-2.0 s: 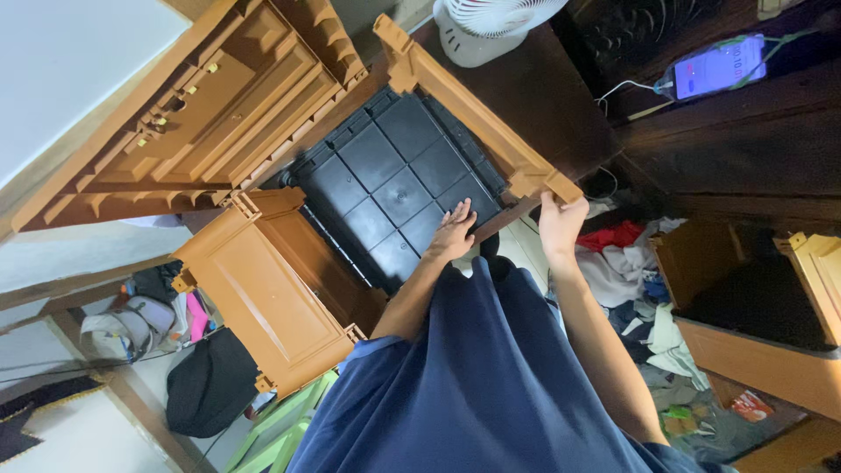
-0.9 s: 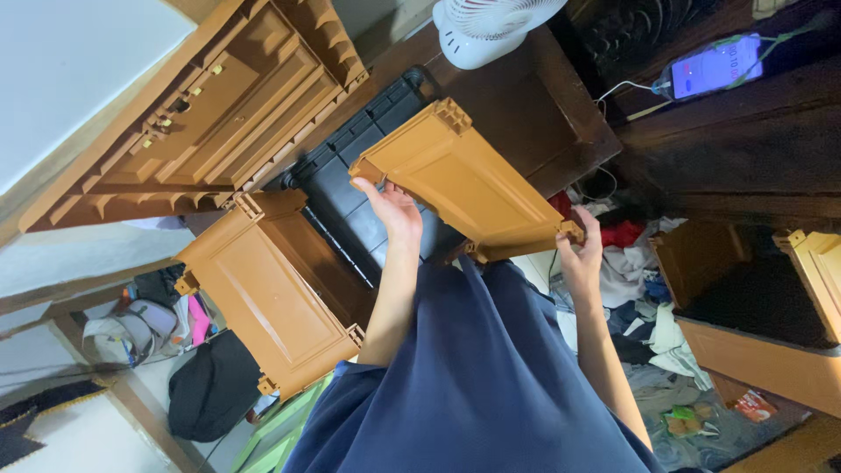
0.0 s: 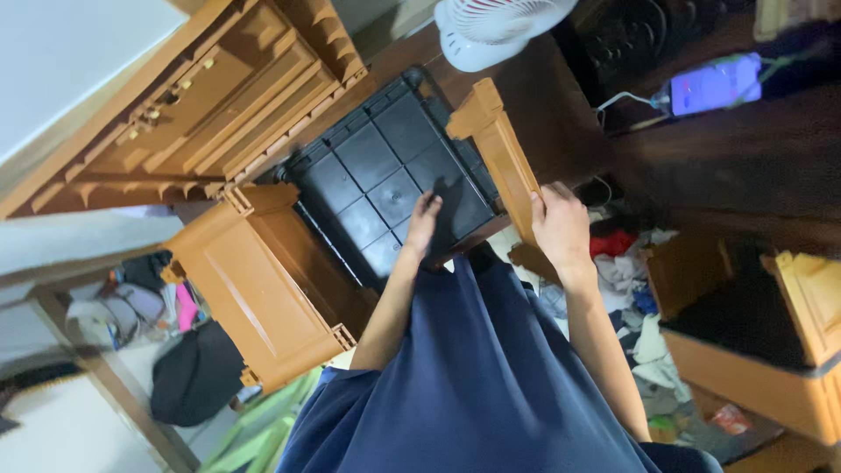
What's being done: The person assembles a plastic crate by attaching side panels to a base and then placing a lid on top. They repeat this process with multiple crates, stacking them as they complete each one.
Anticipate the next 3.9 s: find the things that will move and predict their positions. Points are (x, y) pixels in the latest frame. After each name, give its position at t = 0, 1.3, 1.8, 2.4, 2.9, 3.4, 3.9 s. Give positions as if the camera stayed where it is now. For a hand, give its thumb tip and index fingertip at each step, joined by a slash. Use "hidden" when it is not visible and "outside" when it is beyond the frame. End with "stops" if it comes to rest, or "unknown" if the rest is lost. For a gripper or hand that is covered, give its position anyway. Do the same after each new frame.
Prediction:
black crate base with one attached orange side: (392, 191) (418, 182) stops
orange plastic side panel: (506, 164) (494, 121) (488, 123) (489, 122) (494, 123) (491, 123) (498, 115)
left hand: (439, 196)/(432, 187) (514, 229)/(501, 208) (522, 220)/(502, 201) (520, 212)/(500, 198) (518, 206)/(512, 207) stops
right hand: (535, 193)/(540, 197) (509, 125)/(496, 113) (501, 127)/(489, 117) (504, 125)/(492, 112) (506, 124)/(495, 111) (504, 129)/(491, 115) (518, 124)/(510, 116)

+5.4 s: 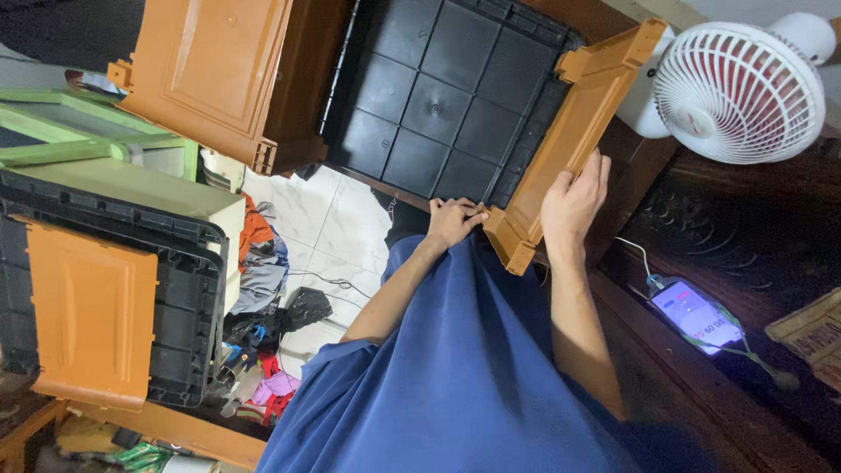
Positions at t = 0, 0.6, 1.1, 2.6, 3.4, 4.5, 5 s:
black crate base with one attached orange side: (436, 108) (436, 111) (434, 113) (357, 126) (366, 123) (366, 34) (384, 65)
orange plastic side panel: (572, 142) (571, 146) (563, 145) (522, 144) (515, 141) (537, 155) (521, 183)
left hand: (485, 218)/(479, 215) (486, 221)/(481, 213) (485, 220)/(477, 213) (269, 133)/(258, 108) (263, 69)/(265, 75) (250, 168)/(252, 155) (277, 175)/(282, 174)
right hand: (573, 167)/(580, 141) (578, 168)/(583, 148) (562, 160)/(574, 150) (527, 156)/(541, 145) (524, 148)/(530, 139) (502, 218)/(505, 212) (483, 223)/(491, 217)

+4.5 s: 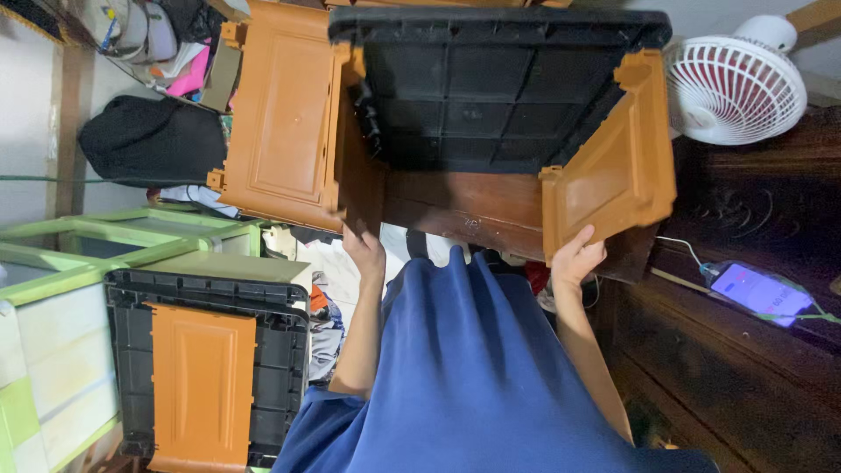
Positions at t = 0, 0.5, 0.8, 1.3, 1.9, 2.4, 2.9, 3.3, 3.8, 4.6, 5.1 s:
black crate base with one attached orange side: (480, 92) (479, 115) (484, 109) (484, 109) (488, 97) (483, 101) (475, 103) (470, 105) (469, 102) (500, 98) (500, 98)
orange plastic side panel: (611, 164) (596, 193) (600, 187) (600, 187) (602, 197) (593, 214) (592, 215) (595, 214) (600, 213) (612, 197) (612, 197)
left hand: (359, 223)/(358, 212) (371, 228)/(372, 228) (405, 248)/(390, 247) (608, 161)/(625, 118) (665, 122)/(688, 69) (667, 134)/(686, 84) (666, 131)/(677, 78) (662, 132)/(672, 84) (667, 141)/(685, 87) (578, 147)/(585, 95) (328, 155)/(289, 113)
right hand: (589, 227)/(588, 222) (567, 236)/(570, 231) (625, 250)/(626, 242) (680, 129)/(709, 76) (678, 140)/(713, 81) (676, 165)/(708, 102) (669, 161)/(706, 99) (671, 161)/(705, 100) (673, 159)/(712, 98) (738, 137)/(755, 86) (455, 149)/(454, 83)

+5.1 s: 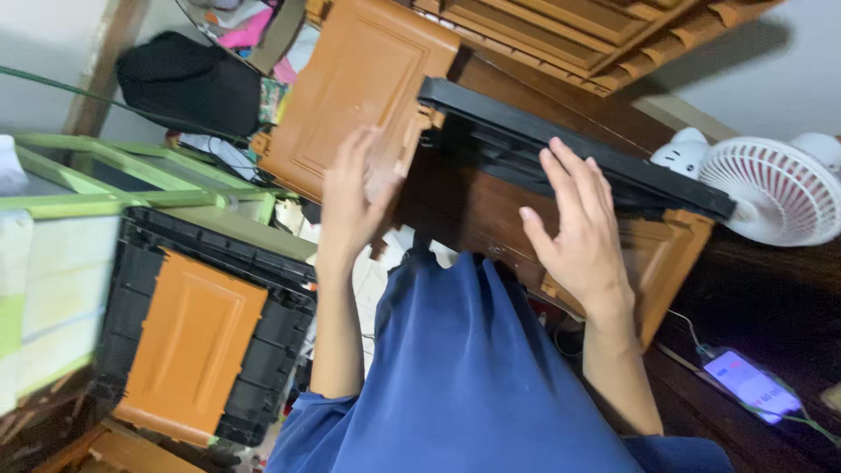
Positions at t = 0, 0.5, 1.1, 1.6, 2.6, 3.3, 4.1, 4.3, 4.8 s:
black crate base with one attached orange side: (552, 155) (585, 168) (588, 172) (589, 173) (586, 167) (588, 167) (590, 179) (610, 180) (554, 143)
orange plastic side panel: (653, 269) (653, 269) (653, 269) (653, 269) (653, 269) (653, 269) (621, 280) (631, 283) hidden
left hand: (397, 179)/(373, 132) (389, 161)/(378, 113) (411, 129)/(418, 78) (407, 121)/(416, 88) (407, 115)/(414, 87) (402, 108)/(423, 87) (388, 179)/(391, 172) (380, 191)/(382, 181) (371, 193)/(371, 179)
right hand: (525, 212)/(547, 153) (436, 143)/(460, 84) (434, 130)/(461, 85) (433, 124)/(460, 88) (431, 126)/(459, 90) (435, 124)/(459, 89) (439, 127)/(466, 105) (465, 135)/(498, 118) (682, 201)/(725, 191)

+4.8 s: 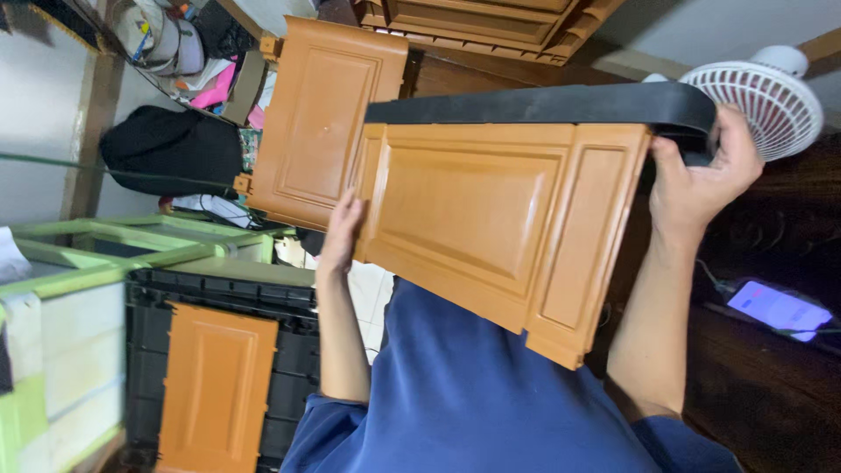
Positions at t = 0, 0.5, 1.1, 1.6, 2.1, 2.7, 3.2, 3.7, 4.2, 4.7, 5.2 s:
black crate base with one attached orange side: (526, 112) (559, 130) (540, 134) (545, 145) (545, 137) (551, 139) (548, 138) (558, 147) (602, 146) (606, 137) (638, 128)
left hand: (357, 198)/(355, 186) (404, 230)/(402, 217) (387, 216)/(380, 191) (406, 173)/(396, 133) (411, 182)/(399, 150) (415, 181)/(404, 152) (420, 182)/(409, 149) (413, 188)/(410, 155) (477, 227)/(491, 177) (583, 269)/(582, 193) (687, 230)/(682, 164)
right hand: (652, 130)/(692, 110) (697, 144)/(686, 116) (642, 203)/(651, 136) (544, 215)/(571, 156) (529, 193)/(565, 125) (477, 203)/(500, 131) (472, 227)/(500, 160) (538, 197)/(585, 124) (653, 191)/(722, 152) (715, 197)/(748, 150) (739, 168)/(831, 110)

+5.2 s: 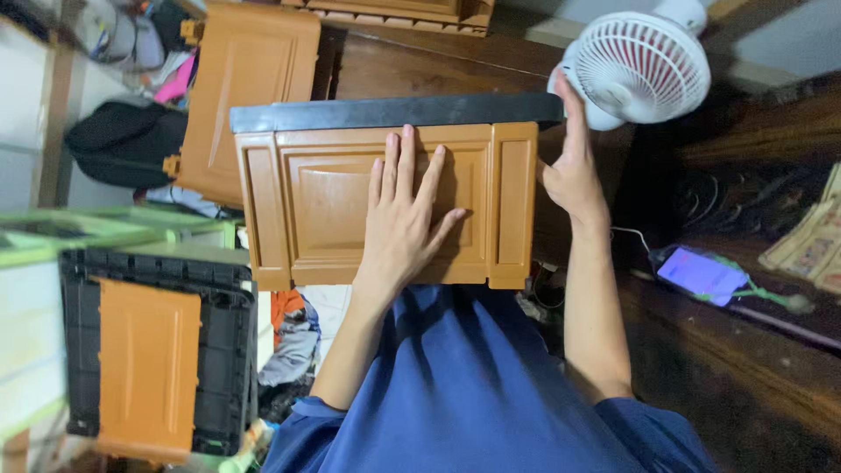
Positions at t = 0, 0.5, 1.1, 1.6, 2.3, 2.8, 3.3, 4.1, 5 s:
black crate base with one attached orange side: (394, 113) (411, 131) (420, 122) (445, 11) (418, 114) (431, 141) (410, 145) (269, 150) (230, 148)
orange plastic side panel: hidden hidden hidden (415, 219) (372, 237) (365, 241) (302, 230) (159, 181) (154, 172)
left hand: (463, 210)/(437, 145) (478, 198)/(428, 128) (408, 233)/(369, 195) (260, 279)/(255, 269) (357, 244)/(346, 236) (360, 249)/(351, 236) (316, 267)/(295, 246) (133, 213)/(95, 173) (197, 251)/(187, 244)
right hand: (519, 147)/(562, 82) (545, 125)/(549, 105) (513, 131)/(509, 123) (529, 71)/(532, 68) (552, 64)/(548, 78) (565, 115)/(545, 124) (553, 163)/(527, 159) (411, 186)/(389, 173) (292, 233)/(300, 247)

